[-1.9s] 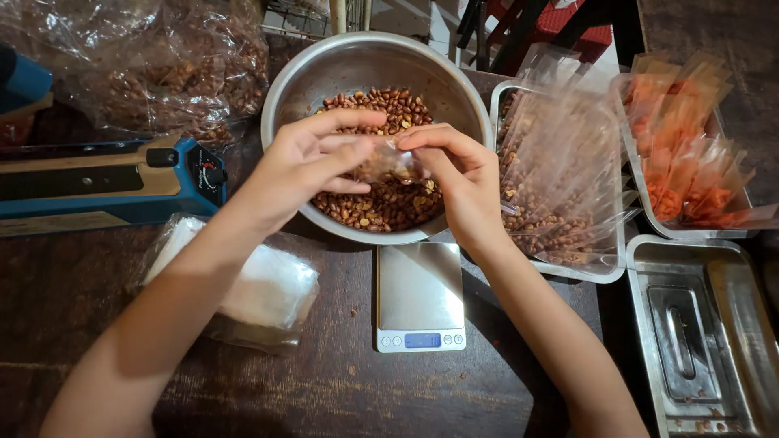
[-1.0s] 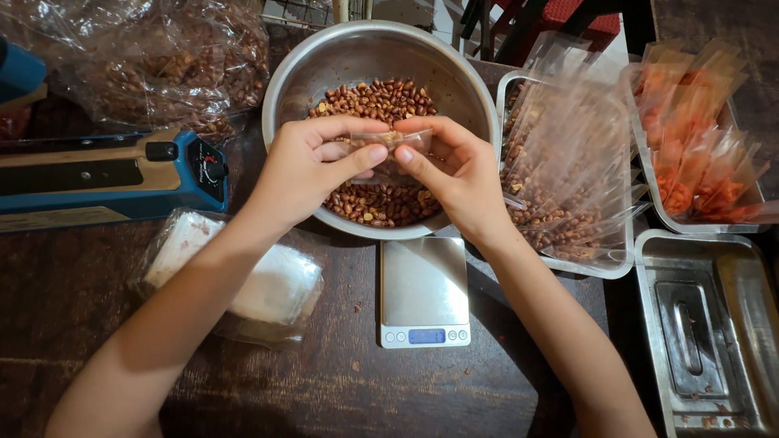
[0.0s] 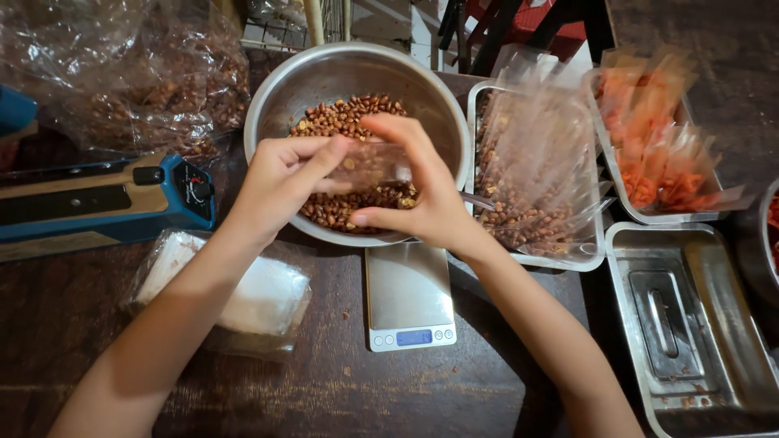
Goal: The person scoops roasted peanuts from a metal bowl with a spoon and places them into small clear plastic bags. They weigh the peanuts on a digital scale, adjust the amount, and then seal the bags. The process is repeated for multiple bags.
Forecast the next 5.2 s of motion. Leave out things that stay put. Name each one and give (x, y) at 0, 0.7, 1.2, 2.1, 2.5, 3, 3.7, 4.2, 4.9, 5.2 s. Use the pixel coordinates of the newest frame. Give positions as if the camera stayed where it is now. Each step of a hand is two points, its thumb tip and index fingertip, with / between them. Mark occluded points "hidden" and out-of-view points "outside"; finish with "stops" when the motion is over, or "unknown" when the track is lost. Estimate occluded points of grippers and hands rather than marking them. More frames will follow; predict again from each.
small clear plastic bag: (366, 165) (652, 137) (621, 162) hidden hidden hidden hidden hidden hidden hidden
small clear plastic bag: hidden hidden hidden hidden hidden hidden (299, 301) (315, 309) (398, 199) (385, 201)
left hand: (352, 143)/(366, 143) (354, 152)/(367, 151) (353, 155)/(366, 155) (358, 164)/(372, 158) (370, 205)/(385, 184) (285, 305)/(294, 289) (291, 321)/(284, 281) (311, 314)/(295, 322) (394, 193)/(390, 162) (384, 188)/(381, 162)
right hand: (349, 222)/(365, 118) (668, 128)/(685, 127) (617, 152)/(622, 154) (603, 170)/(606, 148) (539, 210)/(542, 158) (334, 329)/(328, 314) (317, 305)/(318, 299) (333, 305)/(337, 300) (428, 183)/(445, 177) (416, 185)/(426, 180)

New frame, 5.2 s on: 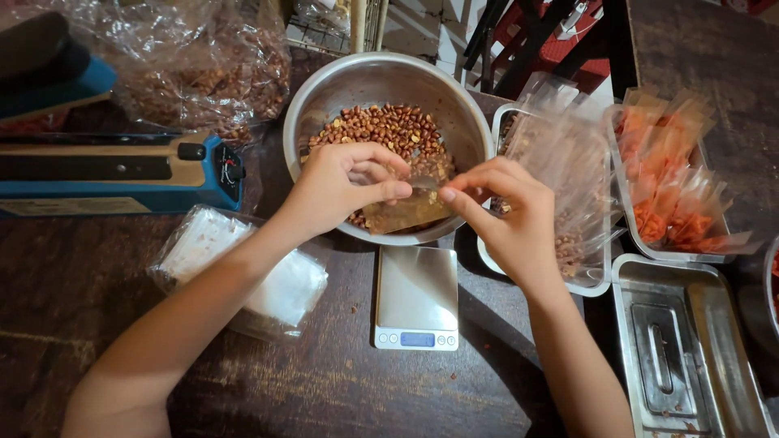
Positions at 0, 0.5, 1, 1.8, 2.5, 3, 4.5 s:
small clear plastic bag: (408, 203) (417, 194) (424, 181) (409, 176) (415, 166) (412, 178) (397, 158)
left hand: (409, 191)/(408, 167) (413, 199)/(414, 148) (384, 140)/(406, 137) (405, 172)/(406, 162) (415, 202)/(418, 156) (410, 188)/(410, 176) (387, 156)/(387, 143)
right hand: (440, 192)/(449, 189) (438, 193)/(436, 195) (457, 185)/(456, 188) (431, 211)/(430, 169) (428, 221)/(447, 178) (428, 219)/(426, 188) (486, 210)/(479, 197)

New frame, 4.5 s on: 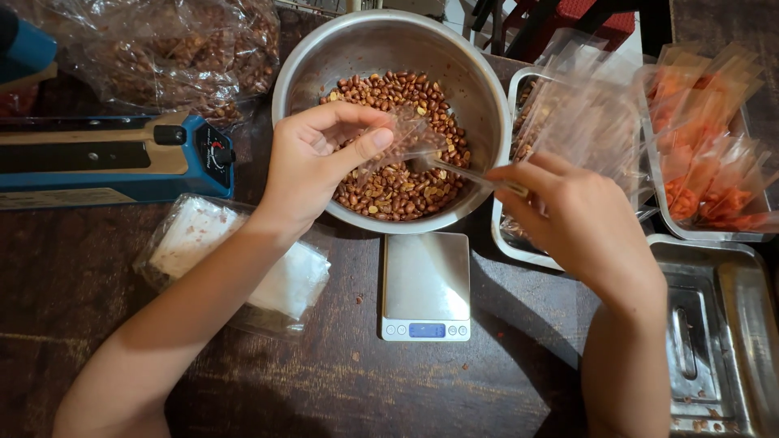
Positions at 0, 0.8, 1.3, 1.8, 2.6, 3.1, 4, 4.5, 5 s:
small clear plastic bag: (399, 137) (387, 132) (395, 143) (390, 135) (385, 132) (388, 132) (384, 132) (378, 130) (366, 107)
metal spoon: (465, 174) (435, 182) (435, 175) (449, 139) (447, 135) (414, 186) (435, 154) (440, 154) (457, 143)
metal bowl of peanuts: (392, 122) (392, 125) (406, 147) stops
left hand: (387, 135)/(387, 120) (381, 132)/(382, 113) (390, 141)/(394, 124) (383, 134)/(385, 116) (376, 127)/(376, 112) (377, 127)/(377, 113) (379, 129)/(383, 113) (378, 132)/(380, 111) (348, 108)/(351, 85)
right hand: (502, 195)/(493, 178) (456, 186)/(430, 170) (441, 211)/(418, 198) (484, 140)/(484, 139) (467, 152)/(464, 136) (435, 199)/(420, 186) (479, 136)/(456, 148) (499, 127)/(477, 141) (541, 118)/(515, 134)

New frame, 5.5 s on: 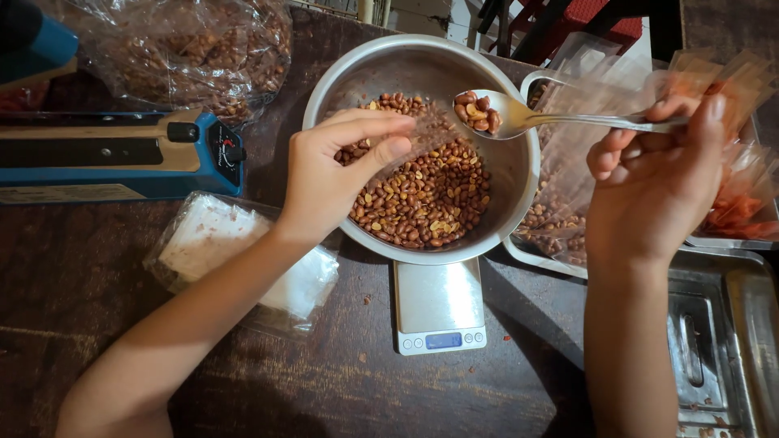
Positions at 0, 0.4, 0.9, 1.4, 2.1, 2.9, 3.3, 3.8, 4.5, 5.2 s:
small clear plastic bag: (408, 136) (411, 147) (410, 149) (409, 143) (406, 137) (387, 122) (398, 128) (405, 133) (402, 147) (404, 141)
metal spoon: (562, 118) (540, 131) (521, 140) (497, 131) (467, 151) (492, 116) (544, 113) (551, 128) (494, 142) (538, 107)
left hand: (406, 145)/(411, 123) (412, 152)/(413, 124) (408, 145)/(407, 118) (407, 144)/(410, 127) (404, 138)/(408, 123) (375, 116)/(383, 99) (390, 127)/(392, 108) (402, 140)/(404, 119) (406, 146)/(409, 117) (399, 139)/(405, 116)
right hand: (715, 106)/(659, 124) (674, 105)/(618, 123) (625, 151)/(590, 142) (538, 131)/(520, 122) (509, 139)/(491, 136) (581, 110)/(554, 116) (661, 95)/(625, 101) (679, 97)/(637, 111) (587, 131)/(549, 120) (652, 98)/(612, 103)

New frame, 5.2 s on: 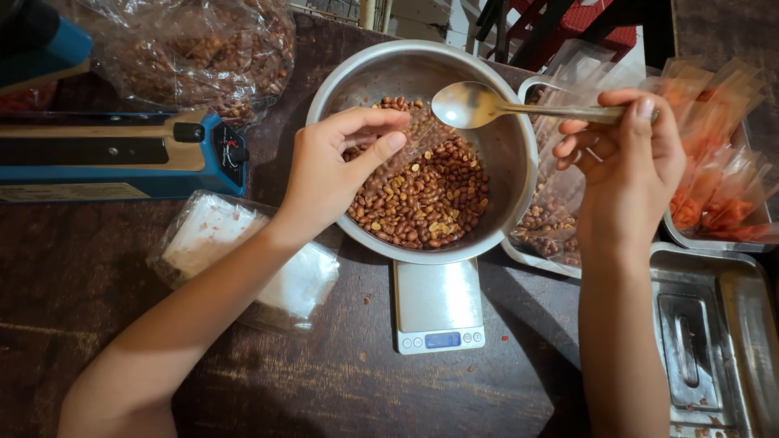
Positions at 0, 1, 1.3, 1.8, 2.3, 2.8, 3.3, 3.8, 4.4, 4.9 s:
small clear plastic bag: (407, 141) (405, 136) (403, 132) (402, 128) (410, 134) (448, 176) (501, 302) (483, 298) (475, 297) (437, 297)
metal spoon: (536, 109) (474, 152) (478, 145) (531, 126) (576, 199) (592, 296) (623, 317) (601, 318) (613, 321) (608, 318)
left hand: (401, 140)/(407, 117) (406, 132)/(407, 115) (409, 129)/(409, 112) (396, 131)/(405, 117) (401, 131)/(409, 117) (441, 190)/(452, 170) (502, 342)/(521, 332) (498, 330)/(502, 324) (483, 321)/(481, 303) (447, 297)/(433, 287)
right hand: (645, 101)/(606, 106) (531, 126)/(507, 131) (550, 118)/(525, 124) (628, 113)/(601, 121) (695, 237)/(654, 233) (689, 341)/(658, 335) (733, 366)/(692, 355) (720, 364)/(678, 346) (741, 376)/(696, 351) (722, 358)/(679, 342)

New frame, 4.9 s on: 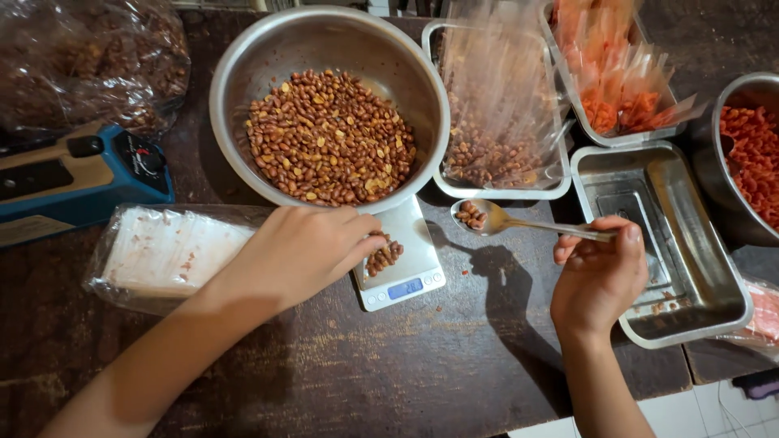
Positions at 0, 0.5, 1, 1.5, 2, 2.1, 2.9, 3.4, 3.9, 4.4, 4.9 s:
small clear plastic bag: (385, 252) (384, 250) (387, 249) (385, 247) (385, 247) (385, 247) (385, 247) (385, 247) (385, 247) (384, 247) (396, 265)
metal spoon: (536, 225) (544, 217) (562, 240) (544, 246) (536, 262) (529, 265) (471, 166) (541, 216) (537, 223) (518, 230) (481, 240)
left hand: (380, 243)/(368, 238) (374, 246)/(375, 232) (389, 238)/(353, 280) (357, 249)/(337, 283) (355, 272)/(348, 294) (354, 269)/(356, 286) (347, 249)/(352, 282) (345, 248)/(358, 277) (346, 248)/(358, 271) (363, 260)/(363, 240) (386, 273)/(390, 245)
right hand: (630, 228)/(598, 227) (644, 220)/(611, 219) (684, 249)/(638, 243) (661, 248)/(617, 244) (644, 254)/(602, 258) (636, 259)/(595, 263) (553, 204)/(531, 181) (639, 200)/(607, 206) (637, 209)/(603, 214) (606, 211)/(576, 218) (571, 221)/(542, 224)

